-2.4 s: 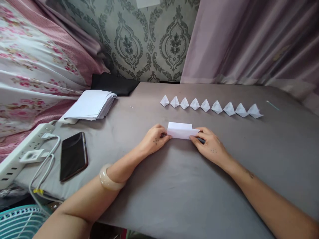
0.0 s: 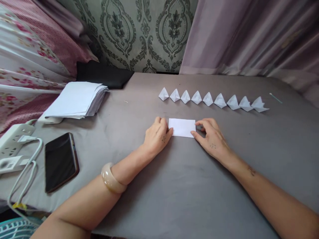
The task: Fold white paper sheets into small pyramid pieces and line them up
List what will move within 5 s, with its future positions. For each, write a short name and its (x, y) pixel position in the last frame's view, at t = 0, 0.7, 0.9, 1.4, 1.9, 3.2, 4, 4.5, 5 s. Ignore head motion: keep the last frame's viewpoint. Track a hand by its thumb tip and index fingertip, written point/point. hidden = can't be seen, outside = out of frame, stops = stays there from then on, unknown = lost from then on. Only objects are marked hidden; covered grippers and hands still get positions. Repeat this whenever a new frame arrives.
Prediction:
white paper sheet: (182, 127) (183, 128) (183, 129) (182, 129) (183, 129) (182, 127) (175, 125) (174, 121) (175, 121)
left hand: (171, 129)/(168, 129) (169, 132)/(176, 124) (168, 133)/(176, 124) (167, 133)/(175, 124) (175, 133)/(176, 126) (169, 132)/(170, 131) (167, 138)/(170, 132) (167, 132)/(168, 133) (167, 129)/(167, 131)
right hand: (193, 131)/(194, 126) (193, 141)/(177, 132) (188, 145)/(172, 133) (198, 147)/(183, 136) (192, 133)/(185, 128) (188, 130)/(188, 113) (188, 140)/(180, 134) (186, 133)/(185, 136) (187, 129)/(188, 134)

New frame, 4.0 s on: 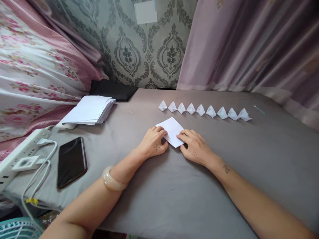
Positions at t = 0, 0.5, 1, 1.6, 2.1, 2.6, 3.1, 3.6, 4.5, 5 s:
left hand: (165, 142)/(168, 137) (165, 137)/(165, 139) (165, 134)/(165, 137) (167, 137)/(167, 137) (166, 134)/(166, 137) (167, 134)/(164, 138) (167, 134)/(163, 137) (166, 134)/(163, 137) (165, 136)/(175, 133) (167, 135)/(174, 133)
right hand: (183, 144)/(176, 139) (181, 138)/(181, 141) (182, 134)/(184, 140) (181, 141)/(180, 142) (181, 134)/(181, 139) (181, 134)/(183, 139) (181, 134)/(182, 138) (180, 134)/(183, 138) (189, 140)/(190, 137) (167, 147)/(169, 137)

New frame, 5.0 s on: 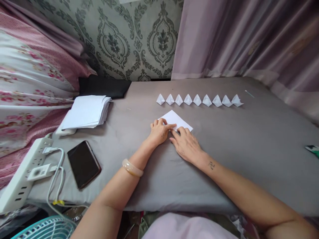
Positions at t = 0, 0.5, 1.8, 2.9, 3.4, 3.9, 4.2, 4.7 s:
white paper sheet: (174, 121) (174, 122) (167, 130) (171, 127) stops
left hand: (169, 128)/(175, 125) (165, 127)/(162, 120) (160, 141)/(166, 137) (170, 131)/(167, 132) (169, 131)/(162, 135) (170, 130)/(163, 132) stops
right hand: (171, 139)/(171, 130) (177, 140)/(180, 132) (181, 136)/(171, 133) (184, 137)/(175, 140) stops

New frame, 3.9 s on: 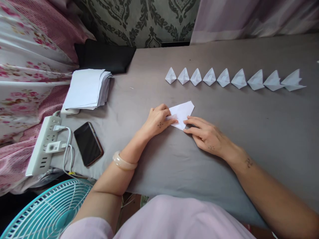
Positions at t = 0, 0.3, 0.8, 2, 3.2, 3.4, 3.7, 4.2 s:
left hand: (178, 120)/(169, 120) (178, 121)/(169, 121) (177, 122)/(170, 120) (174, 115)/(169, 117) (169, 111)/(158, 114) (157, 105)/(153, 108) (171, 126)/(171, 124) (176, 135)/(176, 125)
right hand: (194, 131)/(184, 133) (195, 132)/(184, 133) (196, 132)/(184, 132) (194, 131)/(182, 133) (193, 131)/(182, 133) (190, 134)/(182, 134) (184, 139)/(179, 135) (182, 142)/(178, 134)

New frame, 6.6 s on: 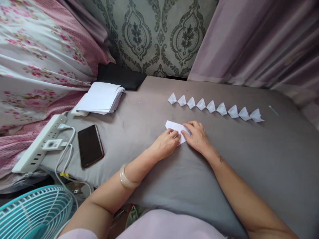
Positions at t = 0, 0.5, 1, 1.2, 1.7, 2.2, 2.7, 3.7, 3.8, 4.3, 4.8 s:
left hand: (180, 143)/(182, 138) (180, 143)/(180, 139) (169, 132)/(175, 128) (173, 132)/(175, 128) (173, 129)/(174, 129) (170, 129)/(174, 130) (165, 135)/(171, 133) (170, 127)/(170, 125) (169, 127)/(168, 122) (169, 128)/(169, 123) (174, 127)/(171, 126)
right hand: (183, 131)/(182, 125) (184, 132)/(180, 131) (183, 133)/(178, 131) (185, 133)/(183, 130) (191, 134)/(186, 133) (195, 137)/(187, 135) (199, 142)/(189, 136) (192, 137)/(191, 140) (193, 136)/(192, 141) (194, 135)/(194, 125) (197, 133)/(198, 124)

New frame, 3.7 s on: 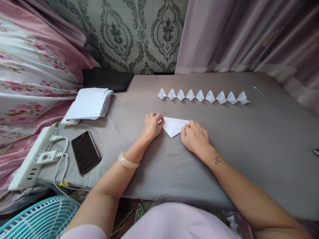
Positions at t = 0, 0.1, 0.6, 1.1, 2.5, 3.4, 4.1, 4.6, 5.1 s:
left hand: (163, 122)/(163, 120) (162, 122)/(161, 117) (162, 123)/(162, 118) (165, 120)/(163, 120) (163, 127)/(162, 128) (160, 124)/(157, 126) (159, 123)/(157, 127) (159, 123)/(157, 124) (164, 128)/(164, 129)
right hand: (184, 128)/(184, 130) (185, 126)/(186, 131) (186, 125)/(185, 116) (188, 123)/(188, 114) (188, 128)/(187, 130) (187, 126)/(190, 129) stops

